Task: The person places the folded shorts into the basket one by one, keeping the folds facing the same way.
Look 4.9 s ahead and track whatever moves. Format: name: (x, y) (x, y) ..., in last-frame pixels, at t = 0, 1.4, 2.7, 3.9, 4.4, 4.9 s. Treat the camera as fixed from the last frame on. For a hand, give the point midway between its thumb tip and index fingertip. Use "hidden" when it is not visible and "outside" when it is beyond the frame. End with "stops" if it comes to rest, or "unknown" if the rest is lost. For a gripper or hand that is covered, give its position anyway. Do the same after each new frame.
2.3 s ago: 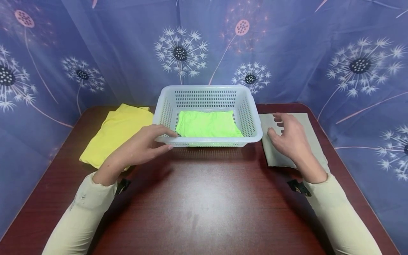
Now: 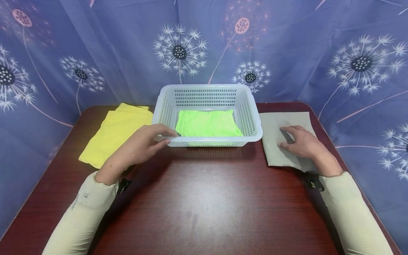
folded gray shorts: (292, 139) (294, 143) (294, 148) (293, 152) (294, 153) (295, 157)
right hand: (283, 136) (283, 140) (284, 148) (288, 156) (290, 158) (292, 163)

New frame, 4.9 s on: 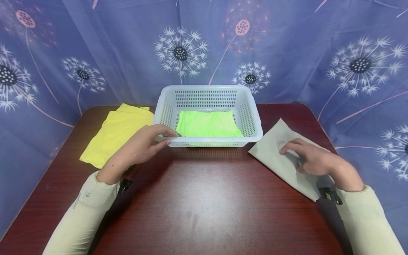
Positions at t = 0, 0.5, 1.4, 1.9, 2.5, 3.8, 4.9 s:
folded gray shorts: (295, 157) (296, 161) (296, 164) (296, 166) (295, 170) (288, 179) (275, 182)
right hand: (292, 164) (290, 165) (287, 168) (287, 171) (289, 177) (284, 185) (269, 188)

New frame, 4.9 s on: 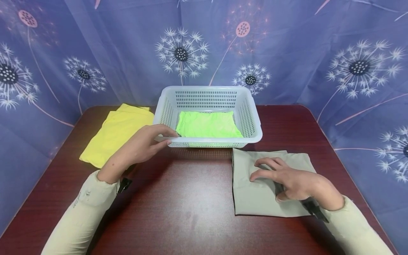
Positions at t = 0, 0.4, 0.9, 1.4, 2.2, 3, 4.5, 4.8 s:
folded gray shorts: (275, 183) (267, 183) (259, 184) (253, 183) (243, 185) (233, 185) (213, 185) (210, 185)
right hand: (269, 189) (261, 190) (252, 190) (246, 190) (236, 191) (226, 192) (206, 195) (204, 194)

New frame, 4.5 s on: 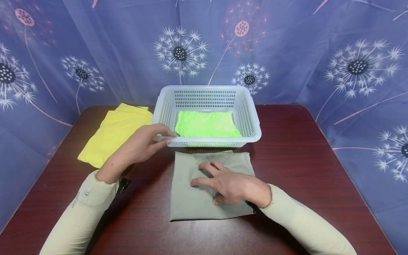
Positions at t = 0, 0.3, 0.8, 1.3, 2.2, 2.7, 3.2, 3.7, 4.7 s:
left hand: (174, 140) (174, 140) (174, 140) (174, 140) (174, 139) (172, 141) (172, 145) (176, 159) (171, 171)
right hand: (205, 194) (203, 194) (202, 194) (202, 194) (208, 191) (220, 185) (229, 179) (236, 175) (244, 173)

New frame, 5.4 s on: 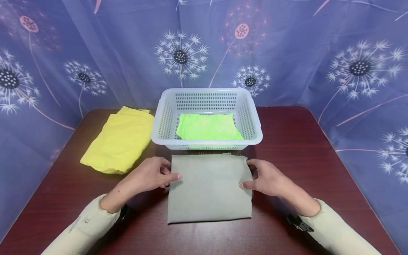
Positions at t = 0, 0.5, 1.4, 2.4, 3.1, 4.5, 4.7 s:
left hand: (178, 171) (179, 174) (184, 178) (186, 178) (187, 179) (183, 177) (184, 175)
right hand: (246, 175) (242, 174) (240, 179) (237, 178) (237, 178) (240, 178) (241, 176)

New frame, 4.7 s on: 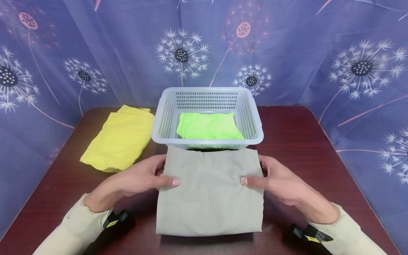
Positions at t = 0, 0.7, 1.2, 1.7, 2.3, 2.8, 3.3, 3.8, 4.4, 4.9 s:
folded gray shorts: (211, 191) (210, 181) (212, 171) (213, 160) (214, 151) (215, 143) (215, 137) (214, 131) (214, 123) (213, 117)
left hand: (184, 174) (184, 163) (186, 153) (188, 144) (189, 135) (190, 127) (190, 122) (190, 119) (191, 114) (190, 109)
right hand: (242, 176) (242, 165) (243, 156) (244, 146) (245, 137) (246, 131) (245, 123) (244, 119) (244, 111) (245, 106)

